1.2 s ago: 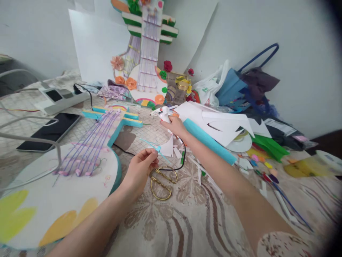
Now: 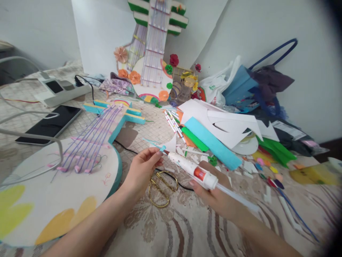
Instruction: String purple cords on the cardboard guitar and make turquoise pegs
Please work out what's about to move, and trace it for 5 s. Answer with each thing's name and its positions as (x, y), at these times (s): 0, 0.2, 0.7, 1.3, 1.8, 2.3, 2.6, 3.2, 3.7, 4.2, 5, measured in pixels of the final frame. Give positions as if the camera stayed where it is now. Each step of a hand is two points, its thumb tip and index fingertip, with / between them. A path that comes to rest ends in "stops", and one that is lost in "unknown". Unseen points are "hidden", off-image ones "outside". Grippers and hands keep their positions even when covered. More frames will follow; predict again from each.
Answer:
white hot glue gun: (192, 170) (189, 171) (188, 170) (188, 170) (197, 144) (178, 128) stops
right hand: (192, 179)/(192, 179) (191, 178)/(192, 182) (190, 177)/(191, 180) (191, 178)/(191, 180) (191, 152)/(191, 153) (180, 133)/(180, 131) (181, 142)/(179, 140) (171, 147)/(168, 150) (173, 147)/(173, 150) (168, 155)/(171, 160) (169, 154)/(172, 161)

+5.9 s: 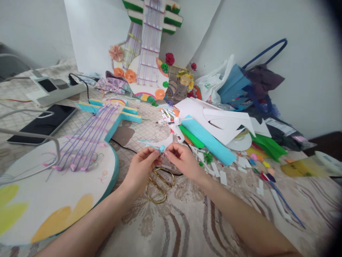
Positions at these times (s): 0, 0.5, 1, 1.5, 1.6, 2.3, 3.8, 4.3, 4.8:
rolled turquoise paper strip: (162, 148) (163, 149) (168, 153) (169, 157) (169, 157) (167, 157) (167, 155) (171, 158) (176, 162)
left hand: (162, 151)/(159, 154) (164, 152)/(160, 154) (168, 155)/(163, 158) (169, 158)/(165, 162) (169, 158)/(164, 162) (166, 159)/(163, 160) (166, 157)/(163, 160) (171, 160)/(157, 155) (175, 163)/(159, 159)
right hand: (165, 153)/(167, 157) (167, 152)/(166, 154) (169, 152)/(167, 154) (168, 151)/(167, 153) (171, 148)/(168, 147) (168, 152)/(169, 155) (166, 149)/(163, 147) (173, 145)/(164, 143) (171, 149)/(168, 150)

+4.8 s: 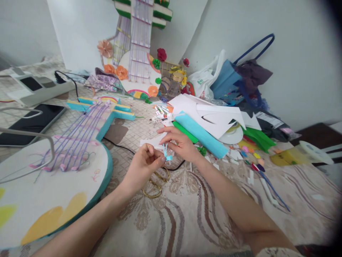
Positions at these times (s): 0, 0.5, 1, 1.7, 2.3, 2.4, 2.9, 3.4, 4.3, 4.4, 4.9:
rolled turquoise paper strip: (168, 157) (164, 151) (160, 149) (158, 147) (162, 150) (162, 151) (162, 153) (163, 155) (159, 151) stops
left hand: (168, 158)/(152, 155) (164, 154)/(163, 147) (159, 150)/(157, 146) (158, 148)/(154, 145) (161, 151)/(159, 148) (163, 152)/(160, 148) (164, 157)/(160, 149) (165, 157)/(159, 151) (160, 154)/(154, 149) stops
right hand: (164, 144)/(161, 146) (170, 151)/(167, 152) (168, 160)/(166, 163) (167, 160)/(166, 165) (164, 153)/(165, 152) (165, 152)/(165, 151) (164, 150)/(165, 151) (163, 150)/(165, 155) (164, 156)/(161, 159) stops

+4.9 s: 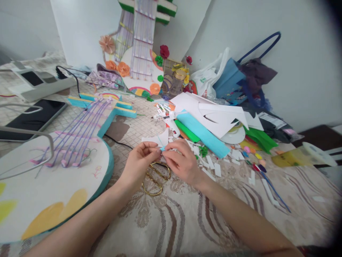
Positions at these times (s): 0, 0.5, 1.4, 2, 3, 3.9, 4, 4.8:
left hand: (162, 151)/(156, 146) (163, 152)/(157, 146) (166, 152)/(164, 150) (168, 154)/(166, 153) (163, 152)/(161, 151) (164, 150)/(162, 149) (164, 151)/(163, 149) (162, 148)/(160, 144)
right hand: (168, 156)/(162, 158) (169, 157)/(163, 159) (171, 148)/(170, 144) (173, 145)/(169, 143) (171, 151)/(168, 153) (169, 150)/(170, 153) (171, 149)/(173, 152) (173, 151)/(170, 155)

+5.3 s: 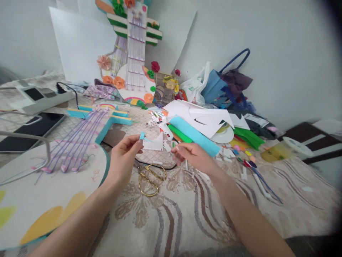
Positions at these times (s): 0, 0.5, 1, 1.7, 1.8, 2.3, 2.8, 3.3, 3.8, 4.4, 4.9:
rolled turquoise paper strip: (142, 136) (160, 149) (156, 146) (161, 149) (161, 150) (162, 150) (161, 151) (158, 149) (155, 147) (158, 149) (160, 150)
left hand: (145, 142)/(144, 139) (159, 152)/(160, 151) (156, 151)/(156, 148) (161, 154)/(162, 152) (162, 154)/(162, 153) (165, 156)/(164, 154) (164, 155)/(163, 156) (159, 151)/(158, 153) (158, 151)/(156, 152) (160, 152)/(158, 153) (161, 154)/(160, 156)
right hand: (175, 148)/(171, 154) (164, 156)/(163, 156) (170, 152)/(169, 155) (166, 159)/(158, 155) (166, 158)/(160, 156) (167, 156)/(163, 155) (165, 156)/(162, 156) (165, 159)/(164, 154) (163, 160)/(163, 162) (166, 158)/(166, 161) (165, 156)/(166, 155)

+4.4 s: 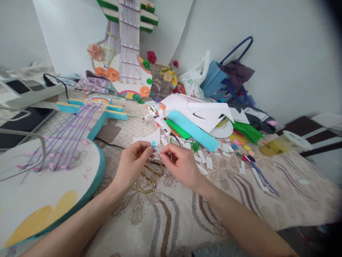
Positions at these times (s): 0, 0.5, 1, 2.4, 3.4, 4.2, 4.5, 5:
rolled turquoise paper strip: (153, 144) (156, 146) (157, 146) (158, 147) (158, 152) (153, 143) stops
left hand: (155, 148)/(154, 149) (157, 150)/(156, 152) (158, 151)/(159, 150) (158, 152)/(158, 151) (160, 155)/(161, 154) (153, 148)/(153, 146) (155, 148)/(154, 146) (157, 148)/(157, 146)
right hand: (162, 154)/(162, 157) (161, 152)/(162, 151) (163, 151)/(161, 154) (162, 150)/(162, 150) (163, 151)/(159, 150) (159, 152)/(163, 155) (164, 148)/(166, 151) (167, 144)/(169, 148)

